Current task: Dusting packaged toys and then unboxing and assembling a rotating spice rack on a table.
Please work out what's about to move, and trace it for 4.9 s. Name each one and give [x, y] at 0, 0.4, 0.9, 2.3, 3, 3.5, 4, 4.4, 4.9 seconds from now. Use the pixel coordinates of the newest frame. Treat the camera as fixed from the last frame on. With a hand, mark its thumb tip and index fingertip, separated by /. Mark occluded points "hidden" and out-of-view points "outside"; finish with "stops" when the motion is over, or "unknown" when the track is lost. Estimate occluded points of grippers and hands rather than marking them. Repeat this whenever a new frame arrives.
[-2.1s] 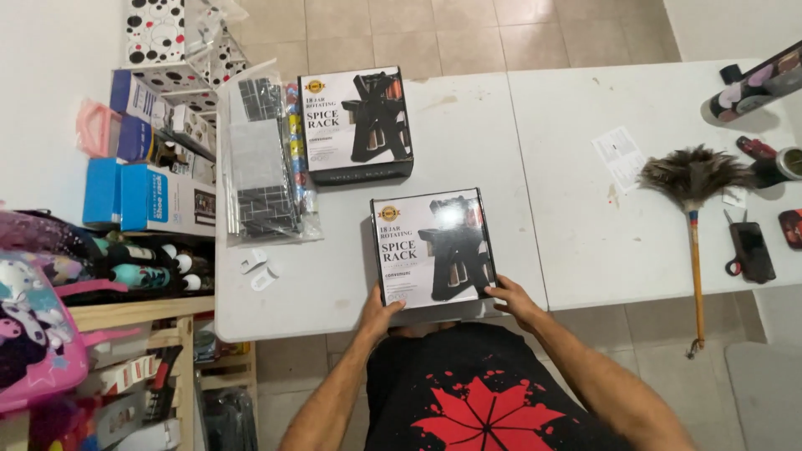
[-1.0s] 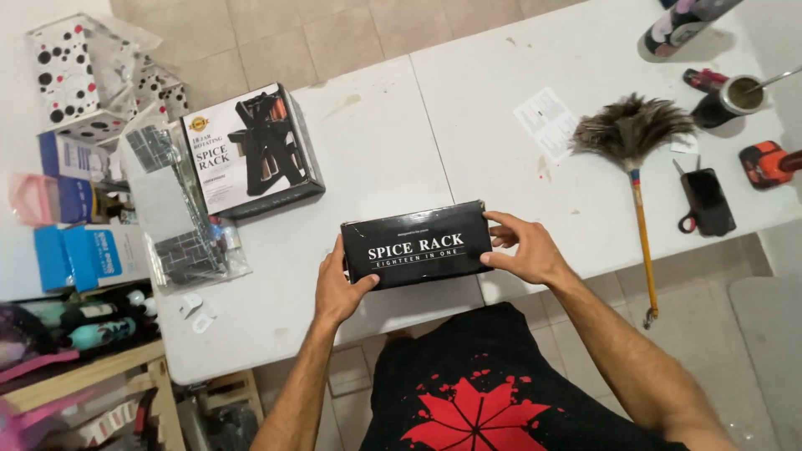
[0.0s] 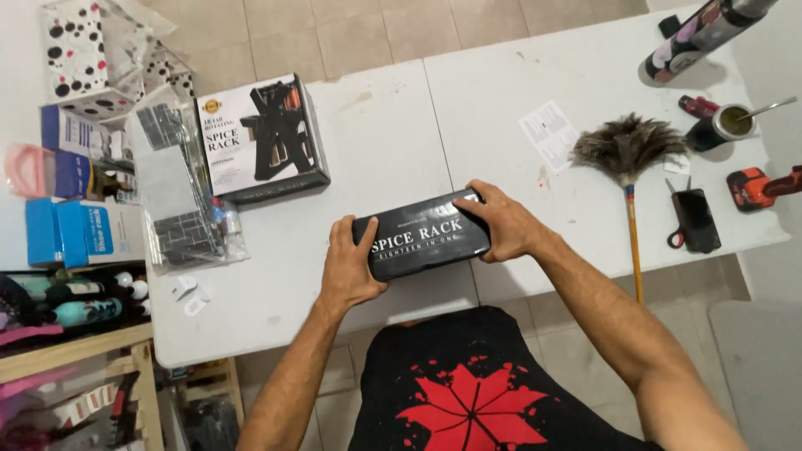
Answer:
spice rack cardboard box: [421, 236] [439, 236] [441, 238] [447, 264] [440, 236] [437, 245] [431, 240] [432, 242] [434, 248]
left hand: [383, 288]/[373, 223] [403, 285]/[392, 223] [385, 249]/[378, 211] [362, 234]/[397, 255] [387, 259]/[379, 225] [396, 280]/[380, 244] [394, 272]/[376, 243] [389, 275]/[376, 273] [386, 292]/[376, 265]
right hand: [483, 262]/[453, 205] [503, 261]/[475, 205] [496, 212]/[485, 184] [515, 226]/[498, 224] [517, 220]/[496, 205] [502, 246]/[495, 231] [492, 246]/[492, 235] [496, 258]/[502, 260] [508, 256]/[503, 269]

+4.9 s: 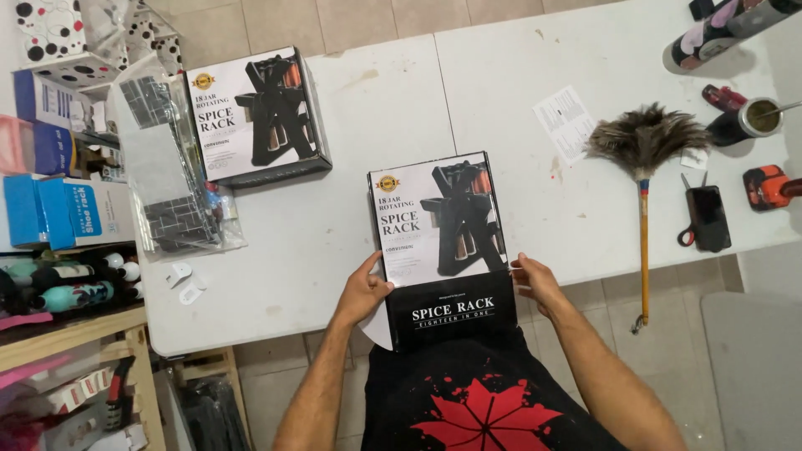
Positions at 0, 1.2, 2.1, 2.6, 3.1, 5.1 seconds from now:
spice rack cardboard box: [441, 241] [434, 212] [437, 209] [435, 209] [442, 203] [442, 203]
black star-shaped side pieces: hidden [438, 219] [481, 203] [565, 203] [555, 195] hidden
left hand: [390, 286]/[380, 255] [352, 257]/[351, 246] [399, 265]/[393, 252] [425, 265]/[418, 252] [419, 278]/[413, 265] unknown
right hand: [518, 253]/[511, 264] [492, 204]/[495, 189] [525, 218]/[510, 196] [548, 236]/[562, 228] [539, 230]/[557, 219] unknown

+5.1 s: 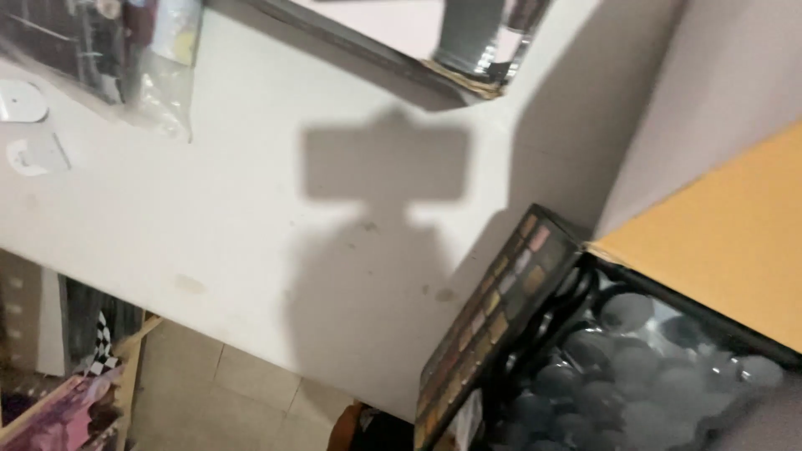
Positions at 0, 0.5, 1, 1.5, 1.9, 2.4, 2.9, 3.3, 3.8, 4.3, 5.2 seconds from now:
spice rack cardboard box: [627, 326] [627, 326] [627, 326] [615, 324] [607, 323] [598, 327] [595, 324] [598, 331] [604, 324] stops
black three-ring jar holders: hidden [523, 314] [523, 314] hidden hidden hidden [485, 386] outside [311, 378] [336, 391] outside
black axle rod: hidden [724, 336] [724, 336] [724, 336] [724, 336] [724, 336] [724, 336] [724, 336] [724, 336] [724, 336] [745, 413]

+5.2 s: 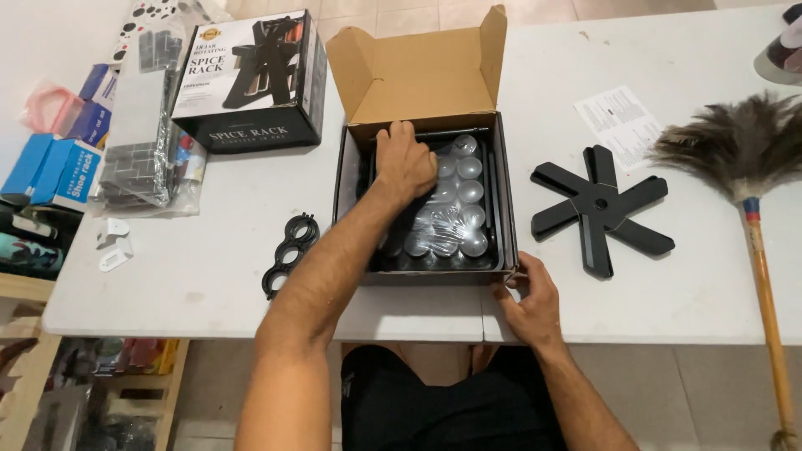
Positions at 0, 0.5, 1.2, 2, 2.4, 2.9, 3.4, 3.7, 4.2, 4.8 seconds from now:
black axle rod: [430, 133] [416, 115] [246, 239] [259, 272] stops
black U-shaped stand frame: [441, 139] [441, 139] [441, 139] [441, 139] [427, 145] [427, 144] [430, 125] [439, 117] [433, 116] [445, 121]
left hand: [434, 157]/[416, 160] [428, 157]/[415, 122] [251, 255]/[264, 244] [351, 207]/[355, 188] [371, 164]/[370, 147] [372, 161]/[368, 143] [370, 139]/[372, 120] [383, 119]/[387, 98] [374, 129]/[379, 119] [365, 158]/[372, 138]
right hand: [495, 285]/[510, 255] [496, 286]/[511, 257] [498, 284]/[514, 259] [494, 285]/[514, 257] [494, 287]/[510, 259] [494, 288]/[511, 259] [493, 288]/[510, 259] [493, 288]/[509, 258] [493, 289]/[511, 258] [546, 289]/[545, 252]

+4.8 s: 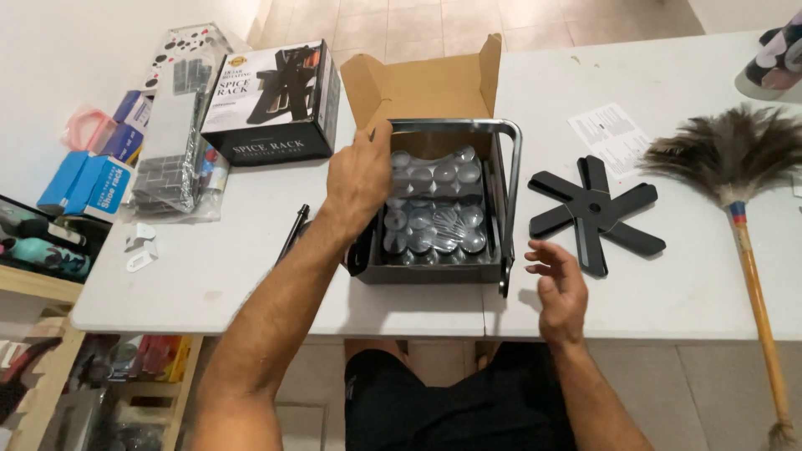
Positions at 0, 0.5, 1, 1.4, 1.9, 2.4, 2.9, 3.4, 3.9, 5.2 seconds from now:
black U-shaped stand frame: [447, 127] [521, 152] [646, 169] [620, 168] stops
black U-shaped stand frame: hidden hidden [431, 262] [432, 262] [430, 253] [442, 249] [417, 242] [550, 270] [565, 282] [602, 297]
left hand: [376, 159]/[382, 140] [429, 186]/[428, 148] [382, 214]/[384, 201] [381, 226]/[384, 185] [375, 206]/[375, 160] [387, 183]/[386, 160] [357, 189]/[366, 168] [376, 219]/[366, 192] [405, 218]/[384, 189] [421, 192]/[405, 205]
right hand: [541, 274]/[540, 243] [576, 276]/[598, 227] [684, 264]/[700, 242] [669, 258]/[681, 233] [670, 253]/[682, 239] [506, 274]/[512, 240] [454, 254]/[445, 227] [577, 282]/[581, 281] [595, 293]/[593, 290] [427, 204]/[463, 168]

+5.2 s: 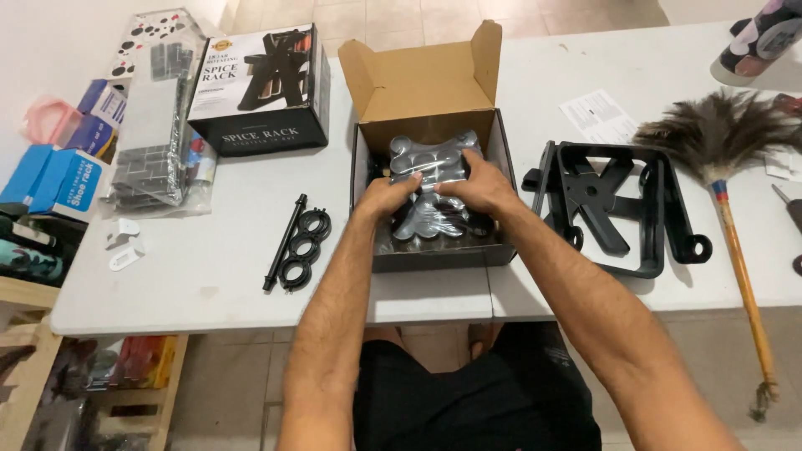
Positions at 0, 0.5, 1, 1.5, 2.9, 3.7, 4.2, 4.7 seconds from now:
shrink-wrapped pack of spice jars: [435, 185] [430, 104] [513, 157] [566, 290] [688, 32] [572, 82] [561, 66] [561, 66]
left hand: [426, 176]/[407, 192] [419, 135]/[387, 108] [462, 230]/[388, 102] [420, 277]/[402, 259] [446, 303]/[447, 300] [446, 285]/[441, 283] [443, 291]/[438, 285] [446, 299]/[441, 294]
right hand: [433, 189]/[464, 154] [442, 170]/[478, 77] [507, 217]/[523, 193] [681, 309]/[721, 234] [698, 78]/[695, 47] [601, 67]/[582, 70] [570, 12]/[567, 10] [415, 217]/[409, 222]

